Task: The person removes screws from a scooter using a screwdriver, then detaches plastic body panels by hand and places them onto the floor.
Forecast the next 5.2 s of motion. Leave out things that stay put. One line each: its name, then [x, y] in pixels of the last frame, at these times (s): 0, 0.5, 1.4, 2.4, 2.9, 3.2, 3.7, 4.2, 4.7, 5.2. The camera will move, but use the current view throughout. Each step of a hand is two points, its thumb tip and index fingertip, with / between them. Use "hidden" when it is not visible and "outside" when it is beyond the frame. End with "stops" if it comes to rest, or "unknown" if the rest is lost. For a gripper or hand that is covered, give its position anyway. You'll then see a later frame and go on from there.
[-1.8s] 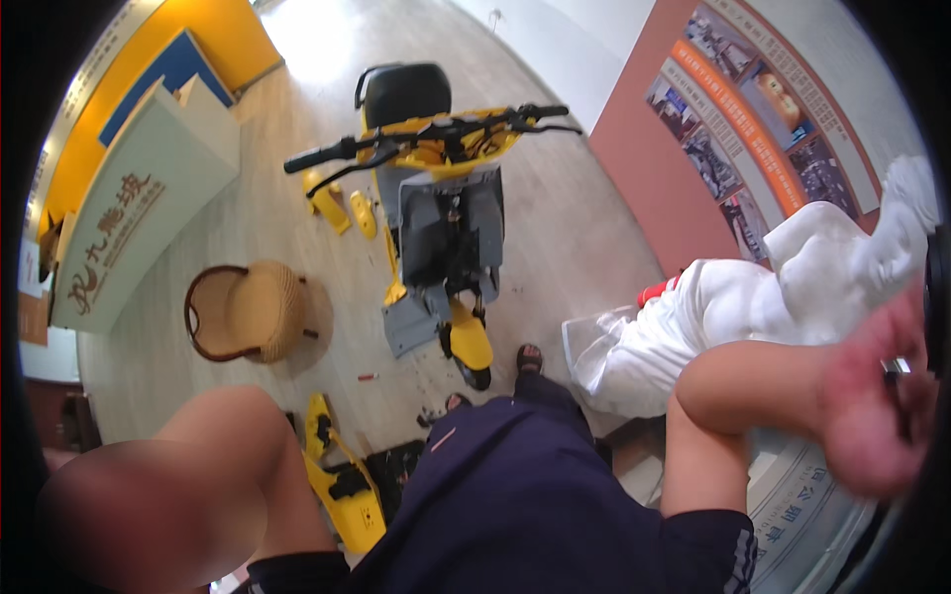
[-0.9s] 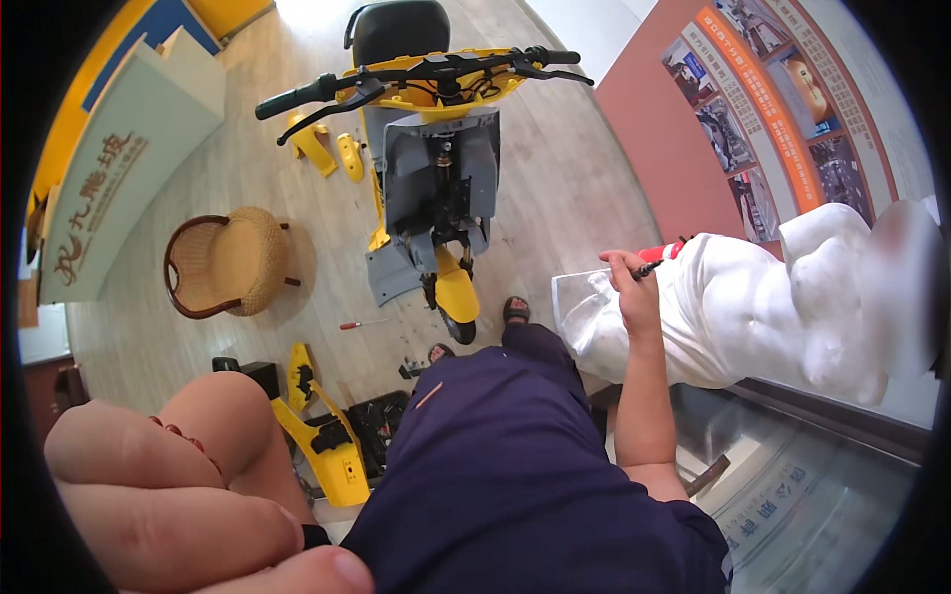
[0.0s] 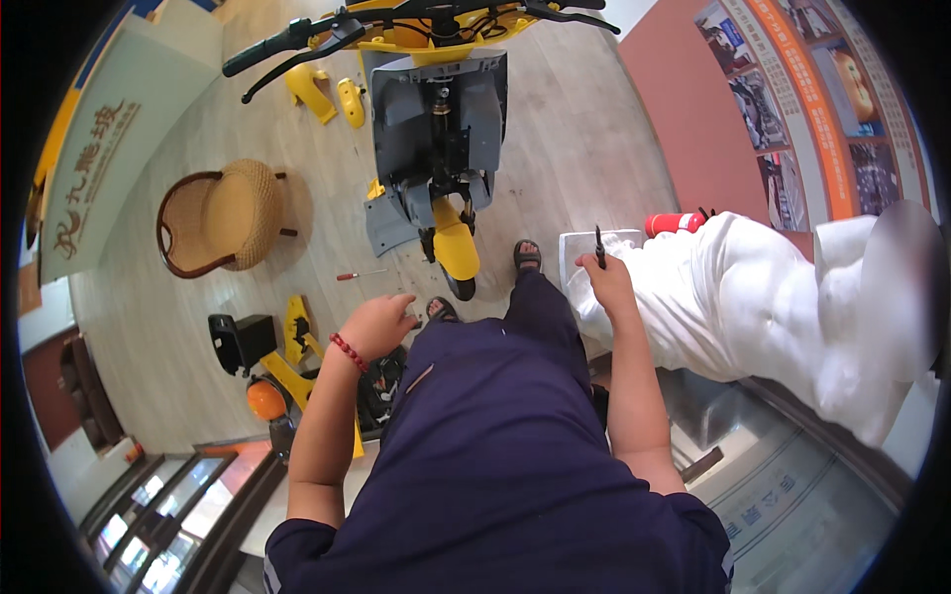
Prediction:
black L-shaped screwdriver: [600, 254] [594, 183] [502, 104] [546, 222] [543, 224] [535, 232] [516, 243] [505, 270] [522, 295] [528, 298]
left hand: [413, 320]/[413, 301] [390, 212]/[387, 188] [321, 130]/[332, 103] [306, 135]/[303, 128] [392, 267]/[393, 268] [445, 284]/[448, 287] [449, 319]/[450, 322] [432, 339]/[433, 337] [419, 335]/[420, 333] [425, 333]/[425, 332]
right hand: [585, 255]/[582, 264] [574, 181]/[563, 193] [487, 109]/[485, 111] [535, 219]/[531, 223] [536, 223]/[530, 230] [529, 234]/[526, 241] [514, 247]/[510, 250] [502, 275]/[501, 279] [520, 296]/[523, 293] [528, 303]/[530, 300]

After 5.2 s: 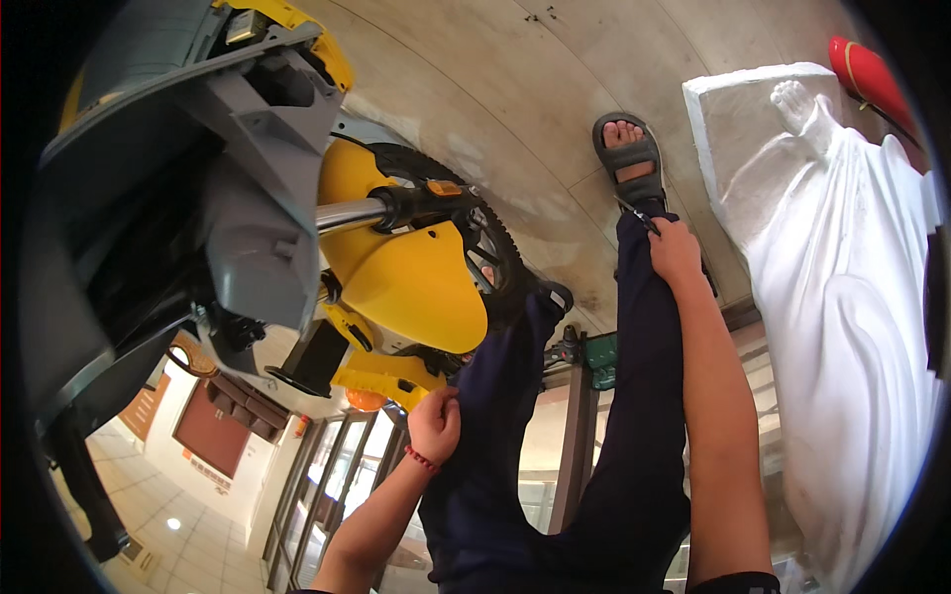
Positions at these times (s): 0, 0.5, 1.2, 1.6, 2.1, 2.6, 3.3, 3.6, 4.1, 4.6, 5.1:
black L-shaped screwdriver: [649, 223] [658, 237] [758, 148] [846, 104] hidden hidden hidden hidden hidden hidden outside
left hand: [451, 401]/[453, 394] [494, 427]/[493, 415] outside outside unknown
right hand: [651, 236]/[654, 224] [651, 247]/[655, 250] [750, 171]/[748, 181] [838, 122]/[830, 134] unknown

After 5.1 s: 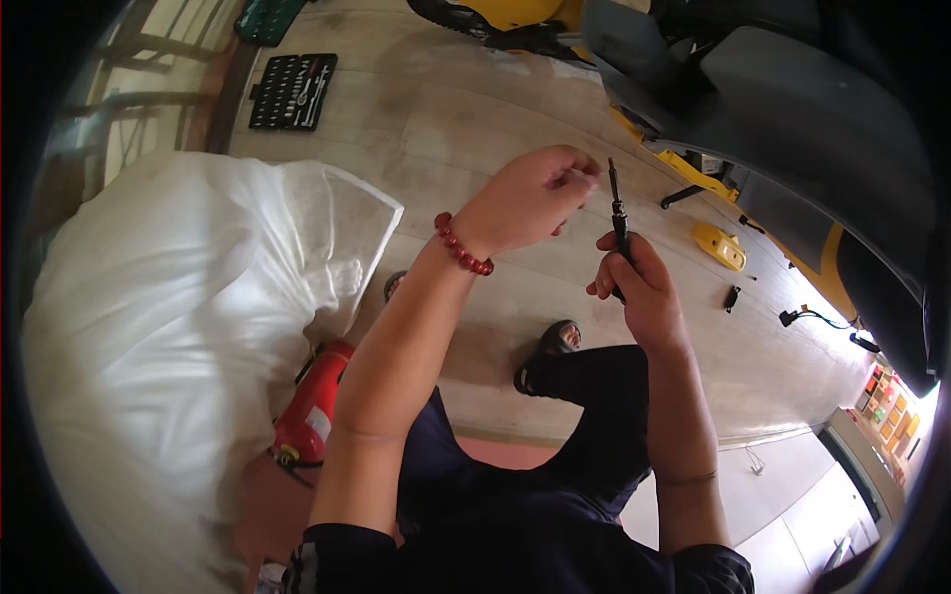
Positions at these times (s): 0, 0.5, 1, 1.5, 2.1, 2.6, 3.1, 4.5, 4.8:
black L-shaped screwdriver: [621, 232] [587, 201] [584, 215] [587, 228] [587, 229] [591, 235] [609, 241] [611, 175] [627, 176]
left hand: [586, 178]/[590, 178] [579, 156]/[582, 164] [578, 81]/[591, 66] [616, 69]/[641, 41] [610, 69]/[634, 51] [621, 82]/[617, 81] [623, 77]/[634, 76] unknown
right hand: [615, 255]/[601, 246] [580, 221]/[571, 215] [573, 233]/[567, 231] [575, 243]/[571, 241] [575, 247]/[571, 242] [577, 250]/[572, 247] [594, 260]/[588, 254] [600, 185]/[593, 176] [617, 185]/[615, 176]

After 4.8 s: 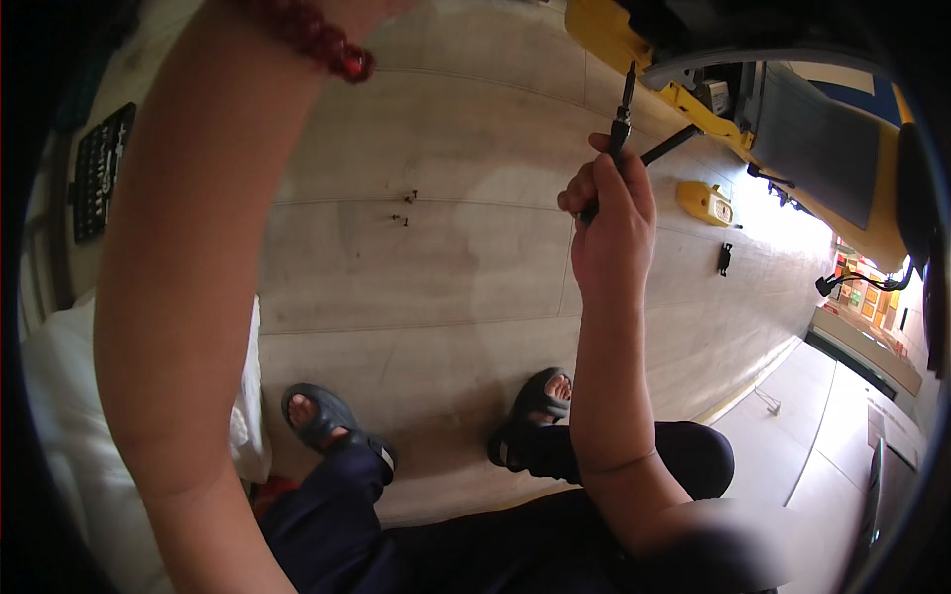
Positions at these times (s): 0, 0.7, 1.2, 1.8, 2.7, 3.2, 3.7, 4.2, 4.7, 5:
black L-shaped screwdriver: [618, 137] [657, 114] [597, 103] [560, 99] [549, 72] [542, 76] [532, 85] [530, 86] [545, 83] [545, 90]
right hand: [603, 159]/[591, 141] [647, 162]/[615, 132] [563, 150]/[539, 120] [533, 147]/[503, 127] [522, 104]/[489, 106] [516, 107]/[487, 114] [531, 105]/[498, 100] [526, 142]/[490, 126] [508, 141]/[506, 128] [569, 151]/[488, 125]

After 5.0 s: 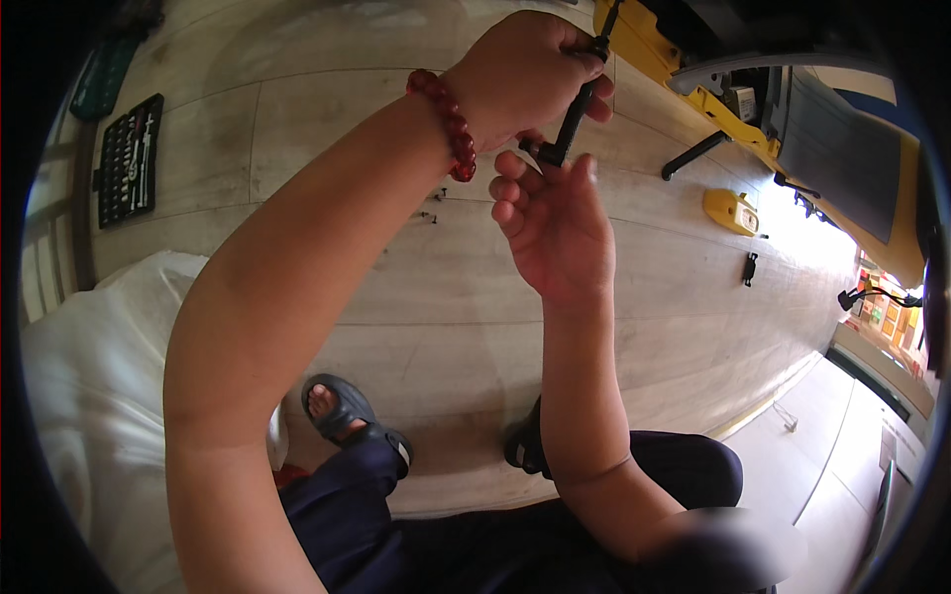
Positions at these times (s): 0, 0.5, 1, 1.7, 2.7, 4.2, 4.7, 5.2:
black L-shaped screwdriver: [582, 92] [579, 89] [581, 91] [608, 97] [590, 84] [597, 99] stops
left hand: [607, 63]/[606, 85] [604, 69]/[599, 86] [614, 76]/[600, 87] [616, 75]/[613, 80] [608, 29]/[622, 38] outside/[628, 9] outside/[630, 14] outside/[630, 7]
right hand: [605, 153]/[526, 124] [594, 161]/[550, 136] [586, 148]/[553, 142] [587, 146]/[568, 127] [581, 140]/[555, 131] [592, 150]/[577, 133] [564, 151]/[596, 146] [624, 131]/[577, 111]

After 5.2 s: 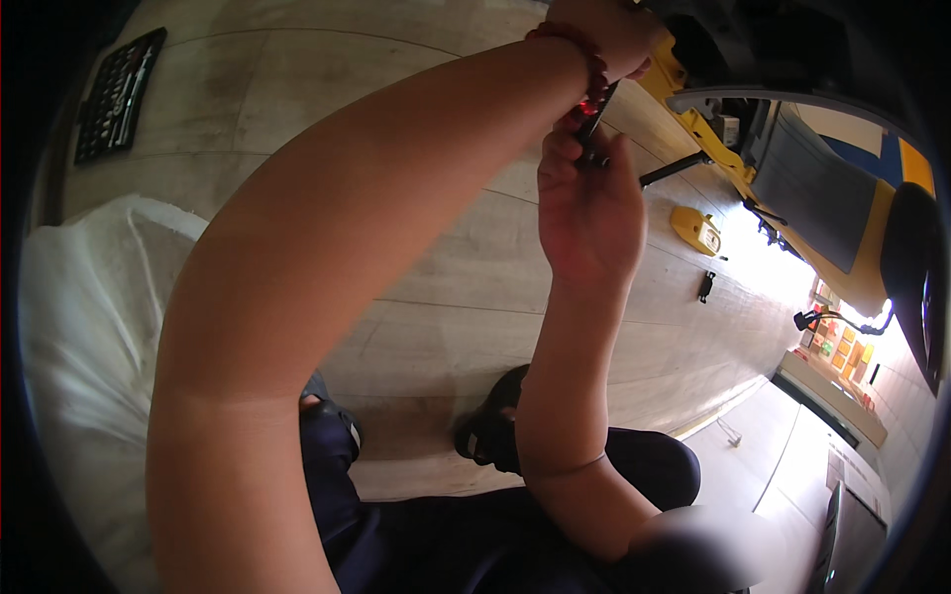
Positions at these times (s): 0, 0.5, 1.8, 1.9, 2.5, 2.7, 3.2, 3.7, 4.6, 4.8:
black L-shaped screwdriver: [605, 98] [584, 99] [536, 182] [536, 182] [535, 177] [530, 175] [508, 185] [628, 208] [595, 203] [591, 205]
small dark screw: hidden hidden hidden hidden hidden hidden [411, 175] [385, 168] [547, 185] [547, 185]
left hand: [659, 18]/[644, 26] [621, 5]/[619, 21] [369, 146]/[355, 159] [369, 150]/[355, 160] [379, 173]/[375, 175] [388, 179]/[383, 181] [387, 176]/[381, 175] [370, 166]/[368, 163] [585, 75]/[574, 63] [646, 63]/[638, 48]
right hand: [622, 131]/[582, 106] [582, 149]/[573, 137] [539, 201]/[532, 192] [539, 201]/[531, 193] [541, 197]/[530, 189] [535, 195]/[524, 185] [527, 194]/[514, 192] [649, 228]/[630, 219] [604, 217]/[603, 212] [601, 219]/[602, 214]

